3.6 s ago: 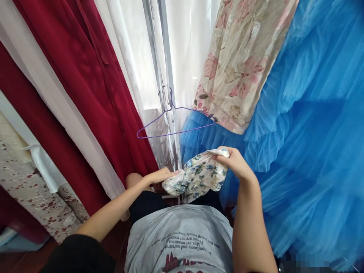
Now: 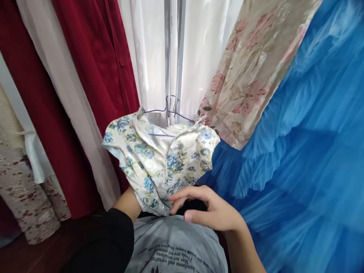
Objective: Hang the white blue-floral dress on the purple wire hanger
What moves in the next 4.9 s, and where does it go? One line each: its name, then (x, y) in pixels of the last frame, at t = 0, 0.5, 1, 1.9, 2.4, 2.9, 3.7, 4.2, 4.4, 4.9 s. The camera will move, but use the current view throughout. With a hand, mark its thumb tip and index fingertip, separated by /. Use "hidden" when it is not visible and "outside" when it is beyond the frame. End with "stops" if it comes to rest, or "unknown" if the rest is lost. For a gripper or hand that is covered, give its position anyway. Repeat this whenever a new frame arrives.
white blue-floral dress: hidden (161, 168) (163, 167) (166, 160) (166, 160) (164, 159) (163, 162) (165, 169) (170, 184) (184, 197)
right hand: (182, 219)/(168, 200) (174, 169)/(177, 175) (178, 172)/(180, 181) (169, 131)/(171, 134) (172, 145)/(173, 147) (172, 126)/(174, 128) (168, 148)/(172, 151) (170, 167)/(173, 167) (176, 184)/(173, 174) (193, 178)/(192, 174)

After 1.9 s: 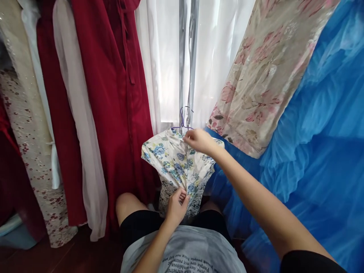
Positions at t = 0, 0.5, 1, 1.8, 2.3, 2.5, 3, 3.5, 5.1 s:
white blue-floral dress: (182, 167) (182, 167) (181, 166) (180, 168) (181, 175) (186, 191) (203, 204) (193, 174) (185, 168)
left hand: (189, 197)/(187, 200) (190, 199)/(188, 203) (187, 189)/(187, 188) (168, 120)/(169, 126) (154, 155)/(153, 159) (177, 159)/(177, 163) (198, 205)/(195, 204) (175, 172)/(175, 170) (166, 129)/(160, 134)
right hand: (185, 139)/(187, 142) (188, 152)/(188, 154) (188, 134)/(190, 136) (184, 155)/(187, 158) (186, 174)/(189, 174) (192, 191)/(189, 181) (212, 185)/(210, 181) (204, 132)/(205, 131) (216, 131)/(215, 136)

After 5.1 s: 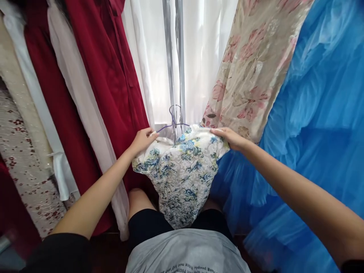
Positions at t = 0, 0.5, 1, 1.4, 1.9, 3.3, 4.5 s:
white blue-floral dress: (181, 171) (137, 200) (174, 166) (180, 173) (181, 177) (192, 171) (186, 169)
purple wire hanger: (175, 126) (133, 145) (191, 122) (182, 134) stops
left hand: (159, 134)/(154, 138) (145, 124)/(147, 144) (159, 137)/(171, 142) (166, 170)/(162, 165) (179, 200)/(175, 192) (193, 194)/(194, 186) (179, 132)/(181, 134)
right hand: (208, 131)/(209, 137) (175, 175)/(167, 149) (208, 148)/(213, 132) (206, 149)/(207, 132) (192, 188)/(193, 189) (192, 189)/(189, 200) (188, 146)/(189, 153)

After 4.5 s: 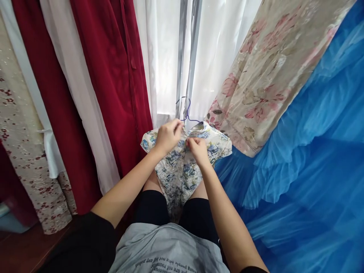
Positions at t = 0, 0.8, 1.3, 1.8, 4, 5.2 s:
white blue-floral dress: (182, 163) (194, 168) (185, 197) (192, 194) (182, 166) hidden
left hand: (179, 123)/(182, 126) (170, 164)/(171, 165) (189, 170)/(192, 170) (155, 176)/(151, 175) (148, 133)/(146, 138) unknown
right hand: (187, 140)/(187, 148) (218, 170)/(213, 171) (187, 179)/(181, 183) (212, 172)/(214, 167) (218, 136)/(207, 143) (217, 211)/(204, 207)

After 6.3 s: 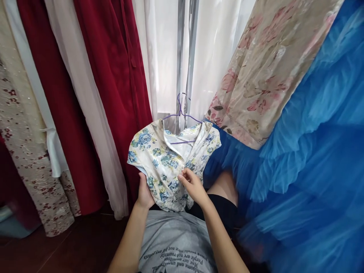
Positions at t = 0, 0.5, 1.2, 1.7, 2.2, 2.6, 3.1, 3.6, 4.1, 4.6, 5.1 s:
white blue-floral dress: (172, 165) (175, 166) (177, 160) (177, 160) (179, 161) (183, 156) (183, 159) (183, 155) (184, 161) (178, 155) (188, 170)
left hand: (144, 171)/(160, 164) (158, 170)/(151, 165) (186, 178)/(190, 179) (186, 179)/(191, 169) (186, 143)/(187, 133) (186, 125)/(186, 116) (187, 127)/(188, 125) (181, 116)/(180, 118) (182, 126)/(187, 125) (151, 106)/(148, 100) (157, 161)/(151, 162)
right hand: (179, 177)/(181, 180) (184, 179)/(186, 185) (186, 181)/(189, 180) (188, 181)/(190, 189) (186, 174)/(190, 182) (188, 176)/(193, 186) (190, 183)/(194, 193) (183, 185)/(187, 195) (185, 124)/(183, 134) (184, 142)/(189, 149) (199, 160)/(198, 167)

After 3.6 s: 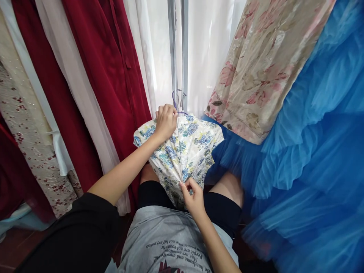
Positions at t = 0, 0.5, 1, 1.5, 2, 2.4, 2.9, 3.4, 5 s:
white blue-floral dress: (181, 153) (182, 159) (176, 153) (187, 168) (194, 191) (201, 161) (183, 163) (180, 155) (180, 150)
purple wire hanger: (178, 111) (178, 111) (178, 111) (178, 111) (178, 111) (178, 111) (178, 111) (178, 111) (196, 113)
left hand: (177, 114)/(177, 115) (178, 124)/(182, 122) (146, 105)/(143, 100) (157, 160)/(152, 161) (197, 167)/(197, 160) (186, 164)/(187, 165) (154, 161)/(148, 162) (148, 118)/(149, 113) (147, 118)/(157, 124)
right hand: (182, 183)/(187, 193) (181, 121)/(180, 132) (182, 140)/(186, 146) (198, 157)/(197, 164) (196, 167)/(198, 170) (212, 120)/(212, 122) (193, 123)/(193, 123) (196, 120)/(198, 122) (213, 131)/(218, 119)

